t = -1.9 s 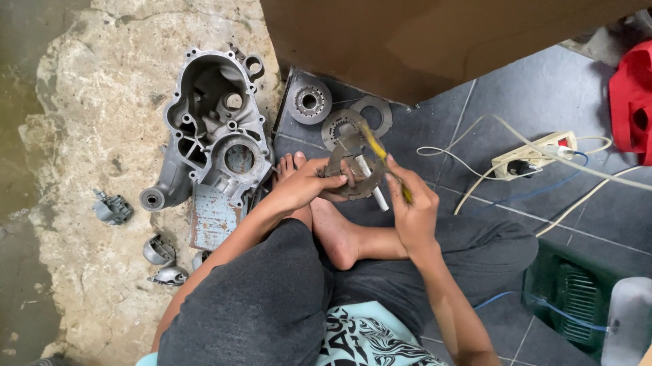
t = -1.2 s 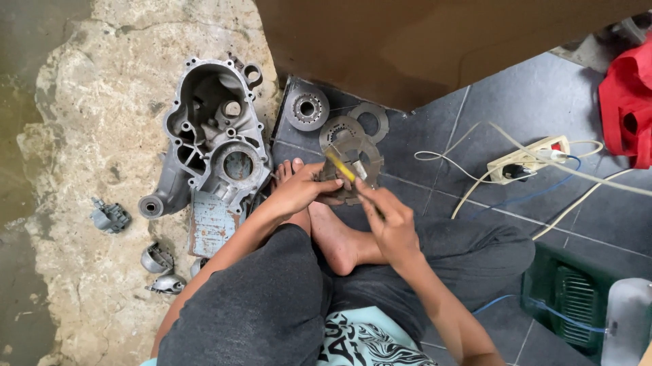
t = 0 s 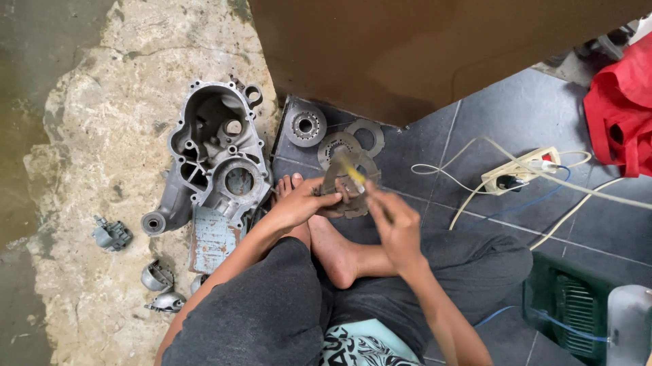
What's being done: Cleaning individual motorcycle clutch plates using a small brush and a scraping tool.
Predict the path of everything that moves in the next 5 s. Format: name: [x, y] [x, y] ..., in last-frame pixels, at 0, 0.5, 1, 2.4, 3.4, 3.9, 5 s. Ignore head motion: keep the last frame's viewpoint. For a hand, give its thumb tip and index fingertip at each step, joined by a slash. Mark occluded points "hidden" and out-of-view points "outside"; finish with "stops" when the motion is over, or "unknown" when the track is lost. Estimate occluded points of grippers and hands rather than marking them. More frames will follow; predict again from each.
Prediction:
ring-shaped metal clutch plate: [350, 182] [350, 179] [345, 177] [342, 180] [342, 177] [340, 179] [340, 172]
small yellow-handled wire brush: [357, 177] [336, 186] [340, 181] [358, 164] [347, 174] [356, 165] [333, 179]
left hand: [341, 193]/[344, 194] [336, 193]/[337, 195] [336, 189]/[338, 187] [331, 189]/[335, 192] [330, 187]/[333, 188] stops
right hand: [369, 201]/[366, 194] [356, 213]/[350, 207] [356, 208]/[351, 201] [372, 197]/[370, 179] [359, 205]/[357, 182] [367, 194]/[366, 175] [350, 211]/[345, 194]

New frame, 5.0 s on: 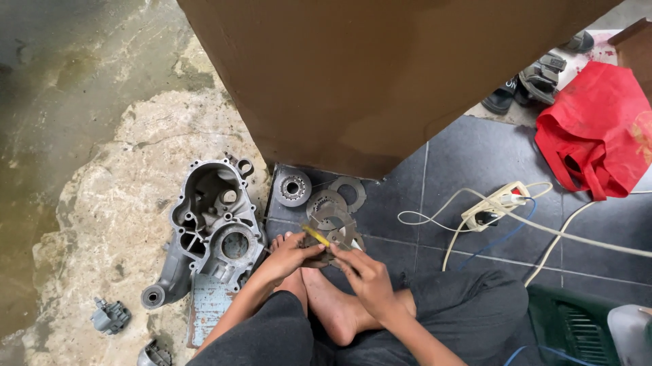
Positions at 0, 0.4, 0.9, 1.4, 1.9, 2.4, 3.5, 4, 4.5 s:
small yellow-handled wire brush: [321, 239] [334, 226] [321, 237] [327, 236] [351, 227] [329, 232] [335, 224] [332, 224] [320, 238]
right hand: [340, 267]/[333, 251] [348, 251]/[344, 235] [340, 266]/[333, 248] [342, 262]/[336, 245] [360, 252]/[360, 238] [342, 259]/[338, 246] [346, 248]/[344, 242] [345, 255]/[341, 238] [338, 263]/[334, 248]

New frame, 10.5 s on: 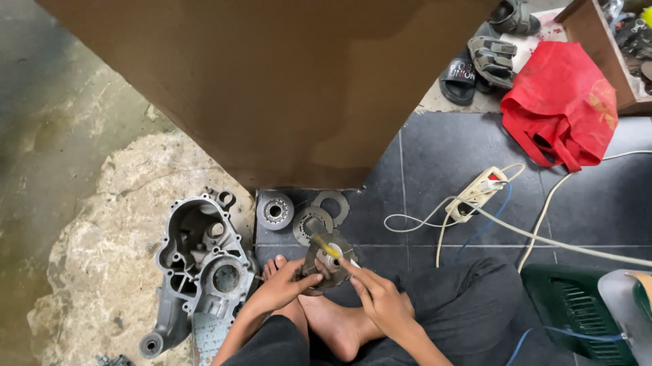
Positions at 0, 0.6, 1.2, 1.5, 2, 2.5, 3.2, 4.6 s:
ring-shaped metal clutch plate: [329, 261] [325, 259] [321, 261] [320, 259] [315, 261] [314, 258] [315, 255] [320, 238]
small yellow-handled wire brush: [332, 252] [330, 244] [315, 256] [329, 248] [327, 250] [313, 262] [320, 246] [319, 251]
left hand: [318, 279]/[323, 267] [312, 278]/[317, 270] [309, 277]/[315, 272] [310, 275]/[317, 274] [305, 275]/[312, 276] [304, 276]/[311, 273] [307, 271]/[313, 268] [314, 261]/[321, 254]
right hand: [354, 285]/[343, 264] [354, 283]/[336, 260] [348, 289]/[327, 268] [352, 287]/[335, 261] [354, 290]/[333, 263] [347, 291]/[326, 268] [347, 286]/[327, 260] [345, 280]/[331, 261]

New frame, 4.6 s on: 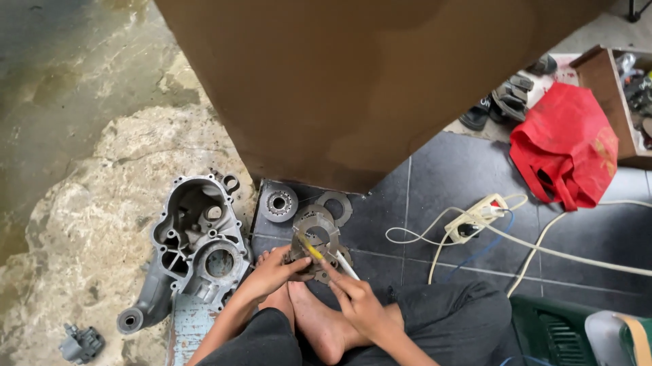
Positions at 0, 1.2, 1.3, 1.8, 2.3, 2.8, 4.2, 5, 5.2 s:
small yellow-handled wire brush: [315, 252] [315, 252] [326, 239] [319, 247] [327, 236] [313, 248] [306, 254] [318, 234] [318, 236]
right hand: [336, 285]/[325, 263] [334, 284]/[326, 262] [339, 277]/[331, 253] [337, 279]/[330, 257] [339, 272]/[333, 251] [335, 277]/[324, 257] [330, 284]/[316, 261] [334, 271]/[326, 249] [333, 272]/[325, 252]

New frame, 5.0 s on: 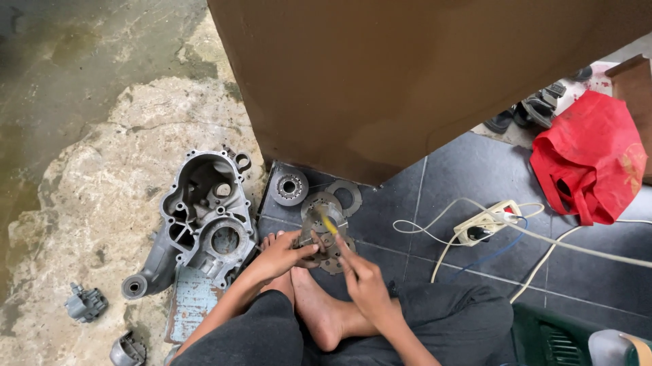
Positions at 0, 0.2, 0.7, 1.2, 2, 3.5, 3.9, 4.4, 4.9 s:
ring-shaped metal clutch plate: [325, 226] [324, 227] [322, 226] [320, 223] [320, 224] [311, 233] [308, 233] stops
small yellow-handled wire brush: [330, 226] [330, 228] [315, 238] [327, 224] [331, 221] [328, 225] [326, 225] [319, 233] [315, 237]
left hand: [314, 248]/[320, 242] [313, 248]/[320, 241] [312, 247]/[318, 243] [311, 245]/[317, 242] [310, 248]/[318, 243] [300, 249]/[306, 248] stops

